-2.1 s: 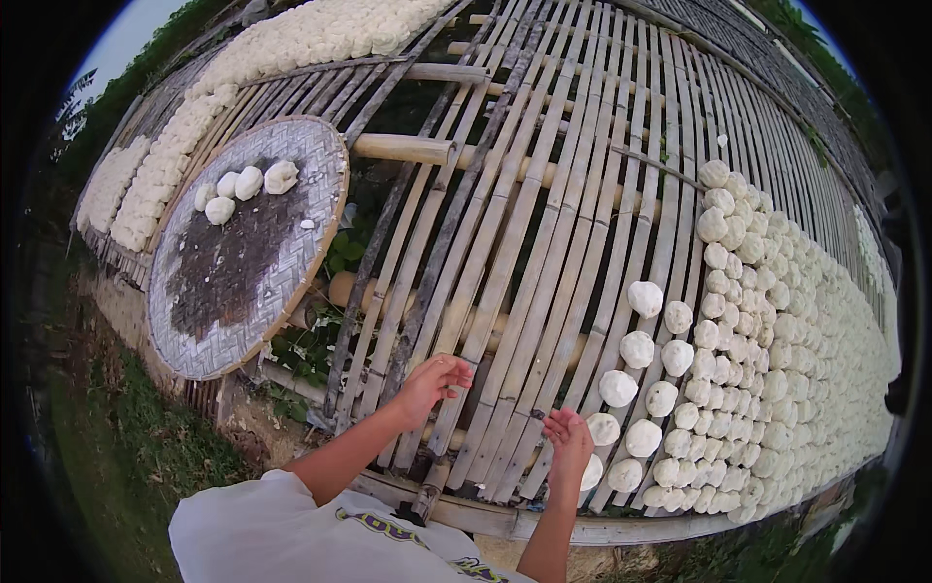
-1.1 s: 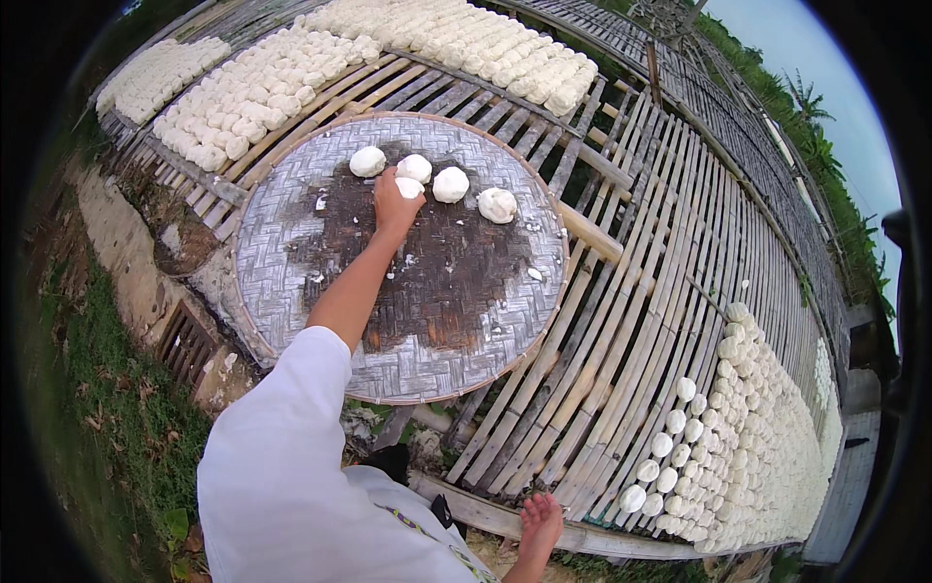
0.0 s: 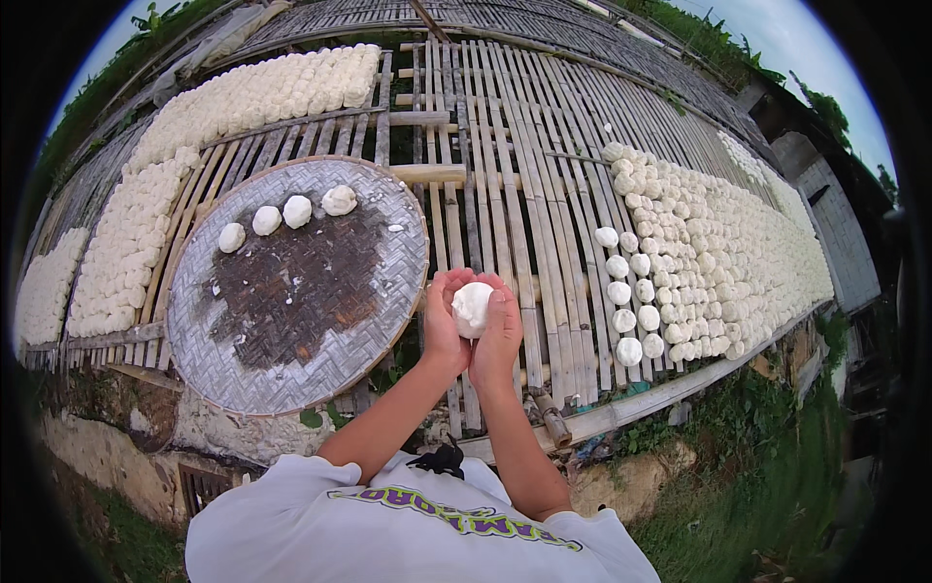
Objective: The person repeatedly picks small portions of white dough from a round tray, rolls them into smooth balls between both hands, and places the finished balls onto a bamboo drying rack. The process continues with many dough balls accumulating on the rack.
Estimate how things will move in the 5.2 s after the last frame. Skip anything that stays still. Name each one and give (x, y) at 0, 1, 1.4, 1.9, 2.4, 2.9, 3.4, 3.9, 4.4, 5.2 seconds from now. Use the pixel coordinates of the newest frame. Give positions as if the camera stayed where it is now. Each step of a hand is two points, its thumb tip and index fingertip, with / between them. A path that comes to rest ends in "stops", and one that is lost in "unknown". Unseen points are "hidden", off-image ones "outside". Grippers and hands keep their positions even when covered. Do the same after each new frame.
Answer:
white dough ball: (473, 308) (477, 318) (485, 313) (489, 325) (508, 337) (527, 341) (565, 354) (596, 363) (602, 351) (598, 354)
left hand: (436, 271)/(464, 268) (441, 260)/(470, 267) (434, 262)/(463, 261) (452, 268)/(486, 267) (479, 276)/(513, 282) (496, 277)/(518, 270) (550, 322)/(551, 317) (587, 349)/(585, 353) (555, 365)/(550, 366) (362, 209)/(353, 189)
right hand: (497, 296)/(482, 278) (511, 292)/(480, 272) (519, 295)/(485, 277) (538, 312)/(505, 284) (561, 328)/(527, 294) (566, 321)/(530, 294) (581, 348)/(563, 336) (605, 361)/(592, 358) (578, 374)/(597, 354) (542, 401)/(553, 390)

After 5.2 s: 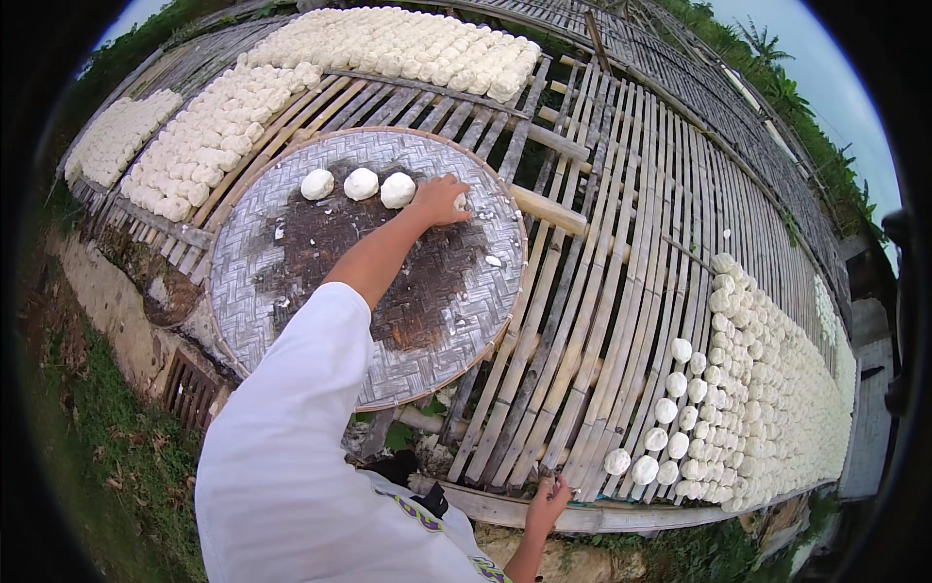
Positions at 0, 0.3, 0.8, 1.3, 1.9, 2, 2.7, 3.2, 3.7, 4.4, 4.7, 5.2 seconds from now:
white dough ball: (456, 200) (452, 199) (469, 202) (531, 400) (504, 441) (522, 451) (503, 433) (523, 429) (534, 427) (534, 454) (530, 459) (580, 464)
left hand: (466, 216)/(465, 191) (462, 208)/(460, 191) (451, 172)/(477, 175) (545, 422)/(564, 395) (555, 429)/(569, 388) (551, 485)/(583, 415) (487, 370)/(535, 364) (508, 366)/(538, 358) (512, 351)/(547, 344) (548, 373)/(571, 370) (528, 384)/(568, 399) (579, 400)/(597, 397)
right hand: (546, 483)/(561, 476) (542, 496)/(552, 494) (575, 457)/(562, 446) (575, 371)/(541, 339) (554, 403)/(523, 382) (555, 408)/(524, 383) (569, 447)/(560, 398) (584, 422)/(560, 382) (584, 415)/(555, 376) (586, 440)/(564, 398) (588, 463)/(574, 420) (612, 456)/(603, 424)

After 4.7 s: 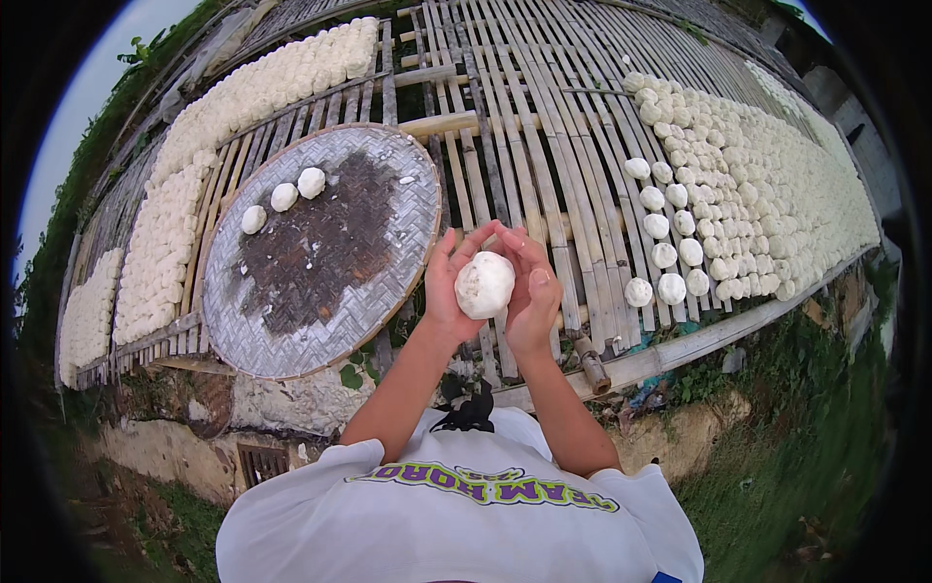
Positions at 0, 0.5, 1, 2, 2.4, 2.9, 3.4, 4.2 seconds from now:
white dough ball: (485, 284) (547, 272) (604, 271) (633, 264) stops
white dough ball: (310, 182) (310, 182) (310, 182) (310, 182) (310, 182) (322, 183) (343, 177) (479, 231)
left hand: (451, 229)/(501, 226) (510, 221)/(536, 216) (577, 254)/(595, 261) (518, 282)/(522, 289) (365, 220)/(371, 220) (334, 184)/(325, 175) (322, 159)/(351, 147) (429, 196)/(457, 191)
right hand: (545, 262)/(509, 234) (581, 255)/(555, 233) (637, 274)/(615, 268) (624, 284)/(634, 265) (624, 283)/(634, 268) (621, 353)/(625, 347) (583, 252)/(579, 246) (515, 206)/(483, 196)

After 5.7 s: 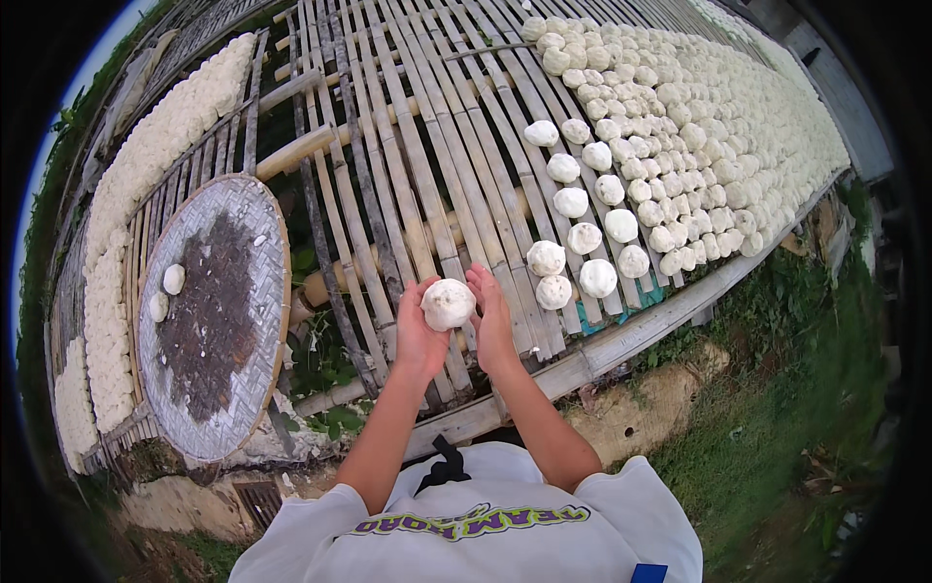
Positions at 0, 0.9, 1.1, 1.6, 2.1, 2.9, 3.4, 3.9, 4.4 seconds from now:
white dough ball: (447, 303) (530, 229) (533, 222) (532, 221) (532, 231) stops
white dough ball: (173, 278) (173, 278) (173, 278) (173, 278) (178, 275) (185, 269) (203, 275) (165, 279) (301, 366)
left hand: (410, 287)/(441, 283) (513, 210)/(522, 217) (518, 202)/(525, 211) (462, 268)/(467, 269) (177, 267)/(173, 268) (187, 260)/(182, 256) (215, 276)/(206, 265) (149, 279)/(155, 263) (320, 379)/(298, 345)
right hand: (491, 280)/(471, 267) (546, 211)/(527, 219) (547, 204)/(530, 216) (524, 245)/(532, 216) (516, 280)/(520, 263) (484, 328)/(491, 318) (435, 331)/(440, 320) (386, 309)/(384, 300) (325, 318)/(286, 315)

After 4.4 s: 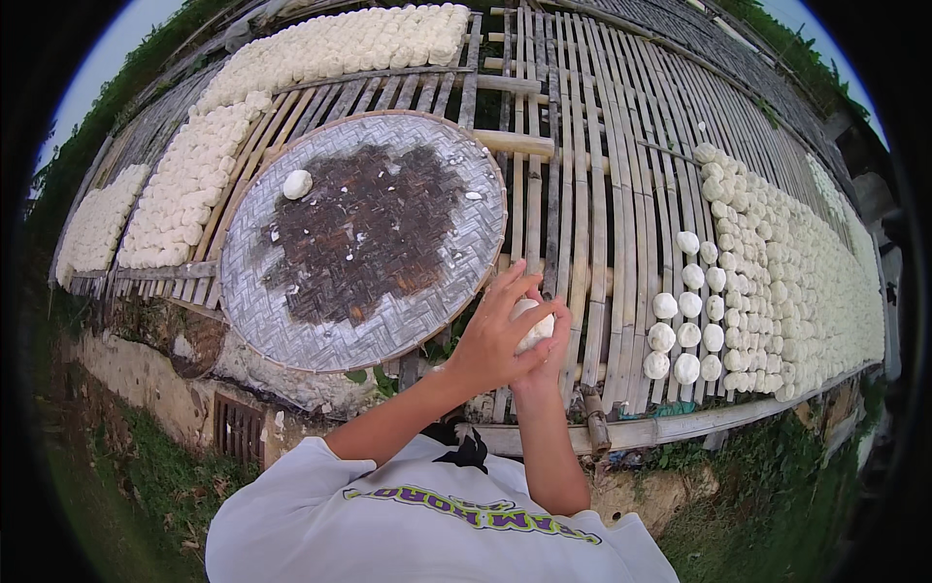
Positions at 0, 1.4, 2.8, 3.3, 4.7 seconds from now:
white dough ball: (532, 325) (681, 319) (657, 276) (666, 281) (666, 281)
white dough ball: (297, 184) (297, 184) (297, 184) (297, 184) (513, 332)
left hand: (548, 344)/(549, 306) (659, 281)/(671, 281) (635, 297)/(628, 304) (319, 196)/(307, 194) (488, 281)/(502, 255)
right hand: (563, 297)/(523, 275) (711, 310)/(687, 289) (647, 286)/(660, 270) (619, 350)/(625, 338) (565, 298)/(521, 284)

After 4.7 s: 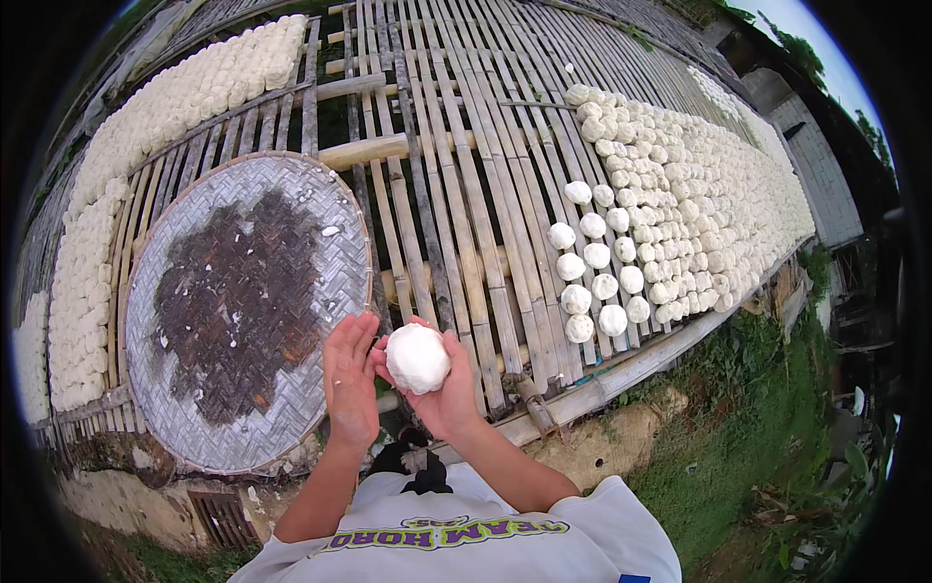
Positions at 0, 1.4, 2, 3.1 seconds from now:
white dough ball: (417, 357) (542, 298) (562, 241) (568, 188)
left hand: (353, 355)/(366, 305) (536, 266)/(541, 247) (551, 213)/(563, 220) (376, 354)/(369, 365)
right hand: (448, 326)/(401, 319) (588, 271)/(566, 266) (588, 223)/(587, 208) (579, 268)/(586, 249)

